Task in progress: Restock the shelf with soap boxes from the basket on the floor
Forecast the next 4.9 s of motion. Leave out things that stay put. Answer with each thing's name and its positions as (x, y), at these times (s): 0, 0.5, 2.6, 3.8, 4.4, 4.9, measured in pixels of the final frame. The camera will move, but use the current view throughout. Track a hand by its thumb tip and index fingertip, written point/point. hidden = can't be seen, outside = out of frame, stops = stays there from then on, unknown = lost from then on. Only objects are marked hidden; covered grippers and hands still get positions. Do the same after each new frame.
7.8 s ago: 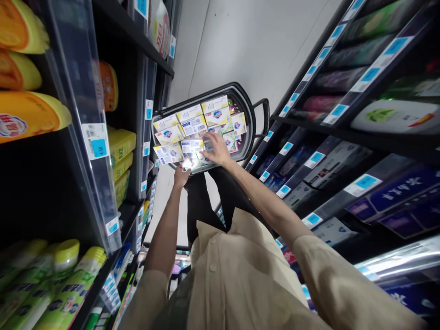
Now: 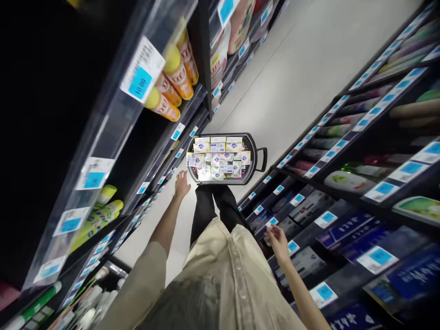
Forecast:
white and yellow soap box: hidden hidden (254, 231) outside outside (343, 313)
white and yellow soap box: hidden hidden (224, 187) (204, 263) (241, 277) (239, 285)
left hand: (189, 185)/(188, 172) (193, 164)/(192, 151) (224, 188)/(220, 184) (217, 273)/(204, 229) (253, 300)/(233, 231) (248, 309)/(232, 244)
right hand: (266, 227)/(270, 225) (251, 222)/(253, 222) (247, 232)/(248, 235) outside/(337, 270) outside/(339, 263) (327, 322)/(328, 252)

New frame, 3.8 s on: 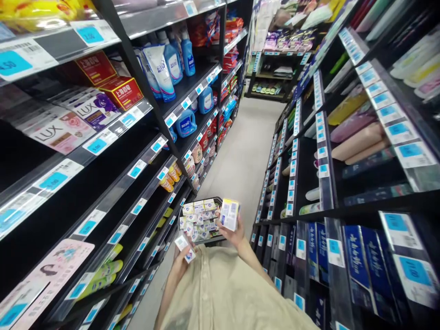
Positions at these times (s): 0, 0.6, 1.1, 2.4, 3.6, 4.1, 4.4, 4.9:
white and yellow soap box: (230, 214) (219, 215) (218, 216) hidden hidden hidden hidden hidden
white and yellow soap box: (185, 247) (197, 231) (197, 237) hidden hidden hidden hidden outside
left hand: (190, 244)/(185, 231) (196, 225)/(194, 217) (198, 236)/(194, 222) unknown
right hand: (236, 212)/(220, 211) (217, 217)/(220, 208) (216, 222)/(220, 210) unknown

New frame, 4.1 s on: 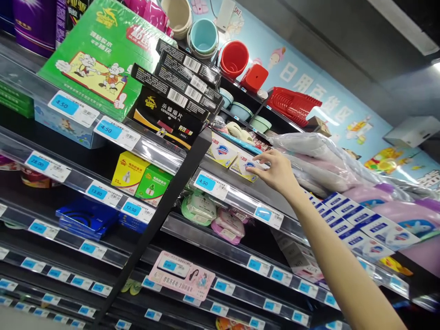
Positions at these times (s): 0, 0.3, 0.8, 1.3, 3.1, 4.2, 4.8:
white and yellow soap box: (246, 165) (245, 164) (245, 175) (245, 175) hidden hidden hidden
white and yellow soap box: hidden hidden (169, 300) (149, 316) hidden hidden hidden
right hand: (245, 165)/(250, 161) (244, 163)/(249, 161) (202, 303)/(190, 295) (205, 303)/(200, 283) unknown

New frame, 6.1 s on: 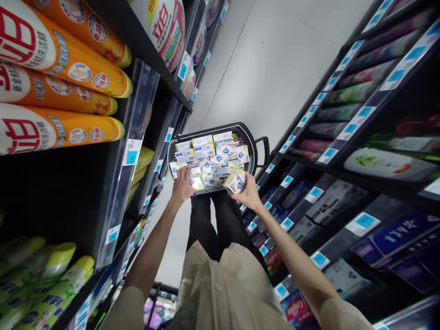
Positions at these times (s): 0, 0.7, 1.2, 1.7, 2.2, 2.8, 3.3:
bunch of white and yellow soap boxes: (234, 181) (235, 184) (234, 182) (227, 182) (209, 185) (223, 184) (226, 187)
left hand: (192, 187)/(191, 167) (196, 187)/(199, 167) (197, 185)/(196, 168) (197, 185)/(193, 169) (194, 189)/(198, 176) (189, 185)/(187, 177) (197, 178)/(193, 166)
right hand: (229, 193)/(241, 171) (229, 195)/(242, 174) (228, 195)/(240, 173) (225, 197)/(230, 171) (208, 200)/(207, 177) (222, 199)/(224, 175) (222, 202)/(228, 176)

